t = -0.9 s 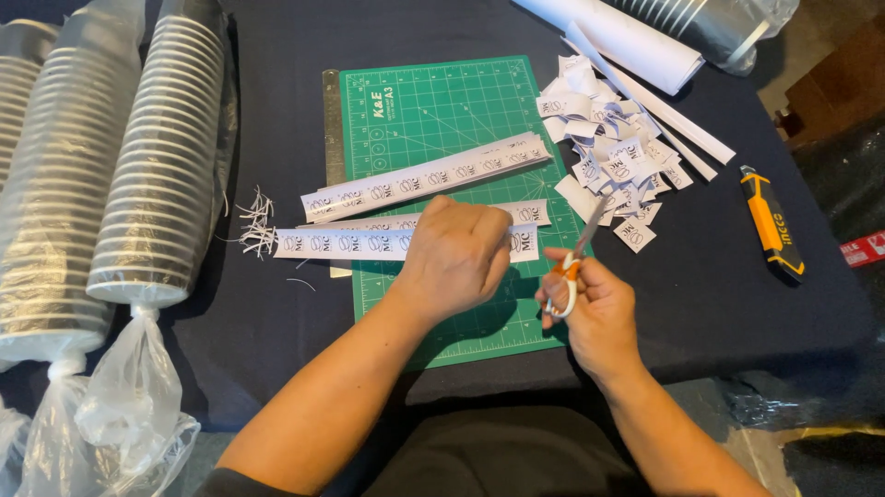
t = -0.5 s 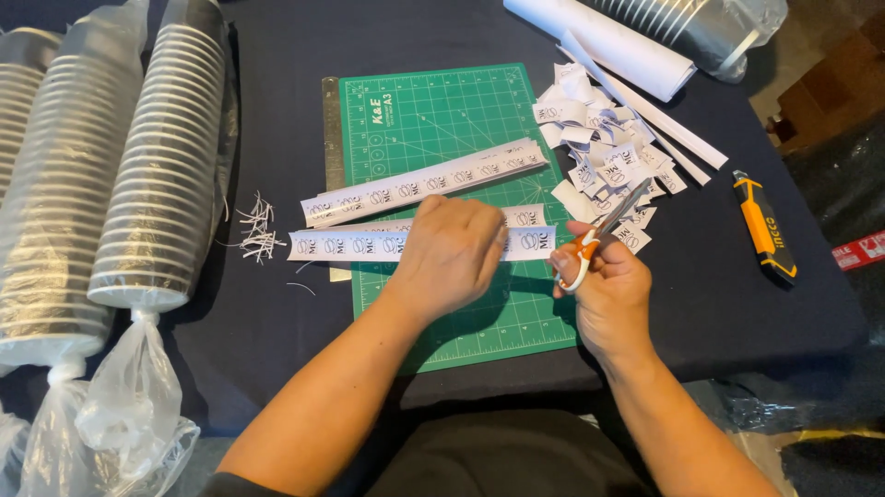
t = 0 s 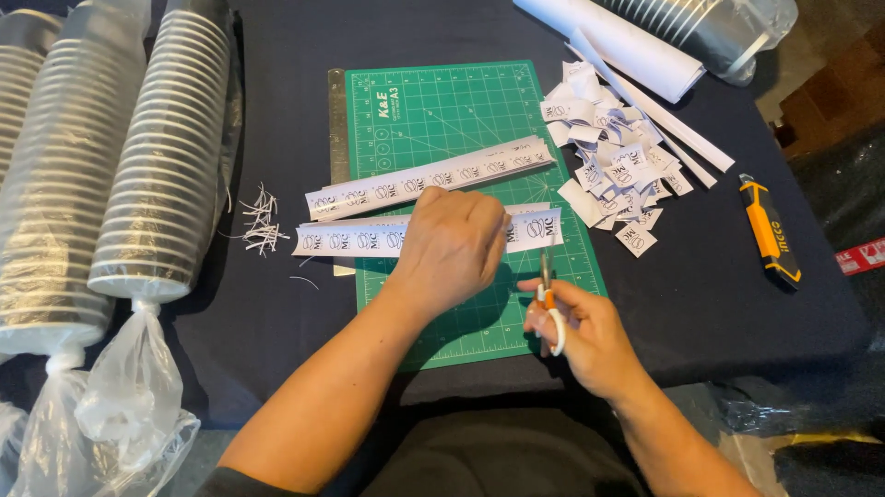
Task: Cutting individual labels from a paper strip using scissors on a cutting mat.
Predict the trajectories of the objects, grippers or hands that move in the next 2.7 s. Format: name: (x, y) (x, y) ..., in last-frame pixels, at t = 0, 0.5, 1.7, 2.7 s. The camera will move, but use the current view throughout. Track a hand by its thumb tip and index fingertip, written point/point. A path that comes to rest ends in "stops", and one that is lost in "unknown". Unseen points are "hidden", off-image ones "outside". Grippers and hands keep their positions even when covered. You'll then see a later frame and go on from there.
orange and white scissors: (546, 294) (535, 290) (531, 290) (576, 257)
left hand: (502, 216)/(490, 234) (514, 231)/(496, 245) (511, 229)/(499, 242) (527, 243)/(505, 254)
right hand: (528, 314)/(520, 296) (517, 308)/(511, 298) (514, 311)/(512, 289) (545, 273)/(548, 248)

